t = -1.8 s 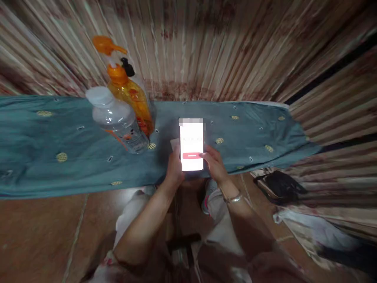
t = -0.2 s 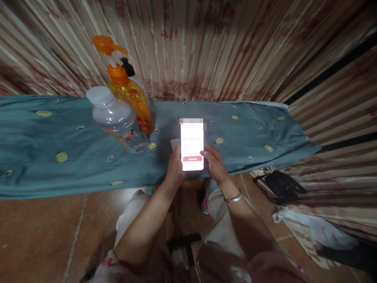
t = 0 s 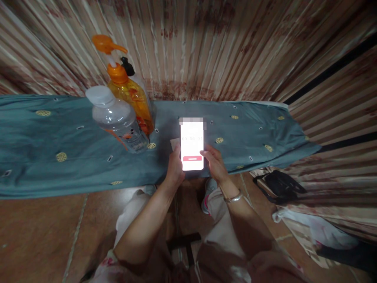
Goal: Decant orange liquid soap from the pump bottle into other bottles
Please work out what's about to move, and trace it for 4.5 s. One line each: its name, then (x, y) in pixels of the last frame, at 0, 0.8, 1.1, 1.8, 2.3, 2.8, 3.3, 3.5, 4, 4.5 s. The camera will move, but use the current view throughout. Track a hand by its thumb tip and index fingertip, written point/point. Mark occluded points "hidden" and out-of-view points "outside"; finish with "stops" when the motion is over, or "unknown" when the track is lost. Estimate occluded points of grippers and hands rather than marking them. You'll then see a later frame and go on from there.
smartphone: (192, 145) (189, 140) (188, 139) (199, 137) (252, 137) (274, 134) (276, 133) (277, 133) (277, 136) (277, 136)
left hand: (179, 140)/(188, 141) (176, 136)/(187, 136) (178, 134)/(187, 136) (190, 137)/(197, 138) (191, 142)/(191, 140) (189, 140)/(190, 138) (185, 138)/(185, 136) (182, 138)/(181, 136) (176, 143)/(175, 139) (159, 151)/(153, 134)
right hand: (198, 150)/(192, 147) (191, 156)/(203, 135) (183, 162)/(200, 137) (200, 154)/(209, 136) (248, 145)/(264, 136) (266, 142)/(289, 135) (271, 139)/(282, 136) (268, 138)/(292, 134) (210, 140)/(217, 122) (166, 136)/(164, 122)

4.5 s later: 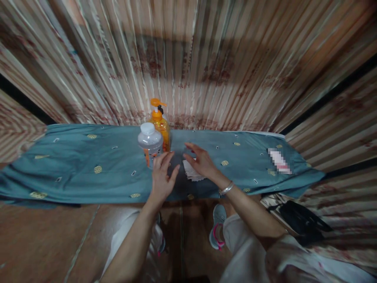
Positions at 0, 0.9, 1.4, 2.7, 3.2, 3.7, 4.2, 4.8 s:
left hand: (179, 166)/(175, 153) (165, 152)/(139, 138) (163, 152)/(143, 140) (163, 156)/(143, 141) (162, 157)/(146, 150) (163, 156)/(144, 142) (163, 155)/(149, 144) (163, 155)/(149, 144)
right hand: (183, 155)/(182, 145) (143, 135)/(143, 123) (139, 135)/(143, 124) unknown

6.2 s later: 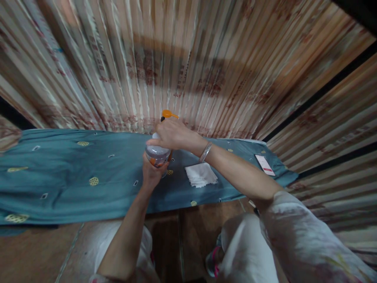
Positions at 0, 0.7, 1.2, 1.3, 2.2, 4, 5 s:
white bottle cap: (156, 137) (154, 139) (155, 139) (155, 138) (174, 180) (169, 183) (169, 183)
orange soap bottle: (166, 137) (166, 137) (166, 137) (166, 137) (166, 137) (181, 139) (192, 164)
orange pump dispenser head: (167, 116) (167, 116) (167, 116) (167, 116) hidden (192, 114) (200, 136)
right hand: (148, 140)/(159, 133) (157, 143)/(157, 136) (158, 146)/(155, 137) (153, 144)/(156, 134) (169, 185)/(171, 179) (181, 121)/(185, 120) (190, 147)/(192, 144)

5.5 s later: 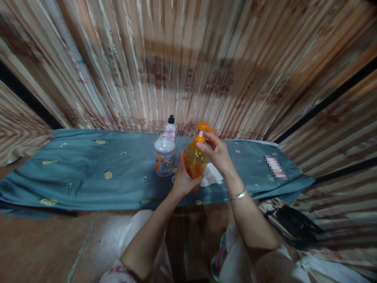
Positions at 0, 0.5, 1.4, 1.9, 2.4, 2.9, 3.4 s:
orange pump dispenser head: (201, 134) (201, 134) (202, 133) (201, 132) (202, 134) (201, 132) (231, 105)
right hand: (195, 144)/(198, 137) (195, 144)/(198, 136) (196, 142)/(196, 138) (194, 144)/(196, 138) (196, 142)/(198, 140) (197, 142)/(195, 138) (230, 111)/(224, 110)

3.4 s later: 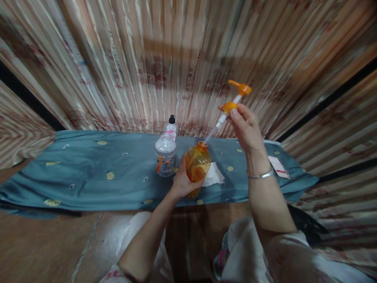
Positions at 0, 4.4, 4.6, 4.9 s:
large clear bottle with orange label: (166, 156) (264, 172) (277, 176) (274, 179)
orange soap bottle: (197, 164) hidden hidden (204, 159)
orange pump dispenser head: (232, 105) hidden (189, 147) (189, 147)
right hand: (231, 110)/(224, 109) (222, 191)/(223, 185) (234, 196)/(236, 190) (237, 202)/(239, 193)

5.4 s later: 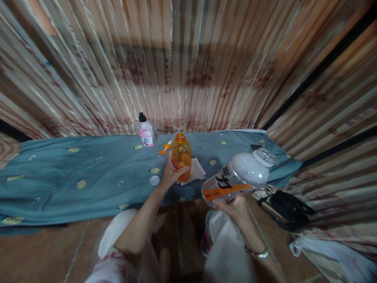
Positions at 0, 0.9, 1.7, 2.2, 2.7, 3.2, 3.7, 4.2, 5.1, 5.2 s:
large clear bottle with orange label: (237, 177) hidden (209, 171) (214, 173) (217, 173) (219, 176) (220, 176) (222, 175) (228, 177) (229, 177)
orange soap bottle: (181, 157) (173, 157) (178, 157) (183, 158) stops
left hand: (188, 167)/(174, 150) (178, 173)/(165, 150) (179, 171)/(167, 149) (181, 171)/(172, 149) (181, 171)/(172, 149) (182, 171)/(172, 148) (181, 171)/(172, 149) (182, 171)/(172, 149) stops

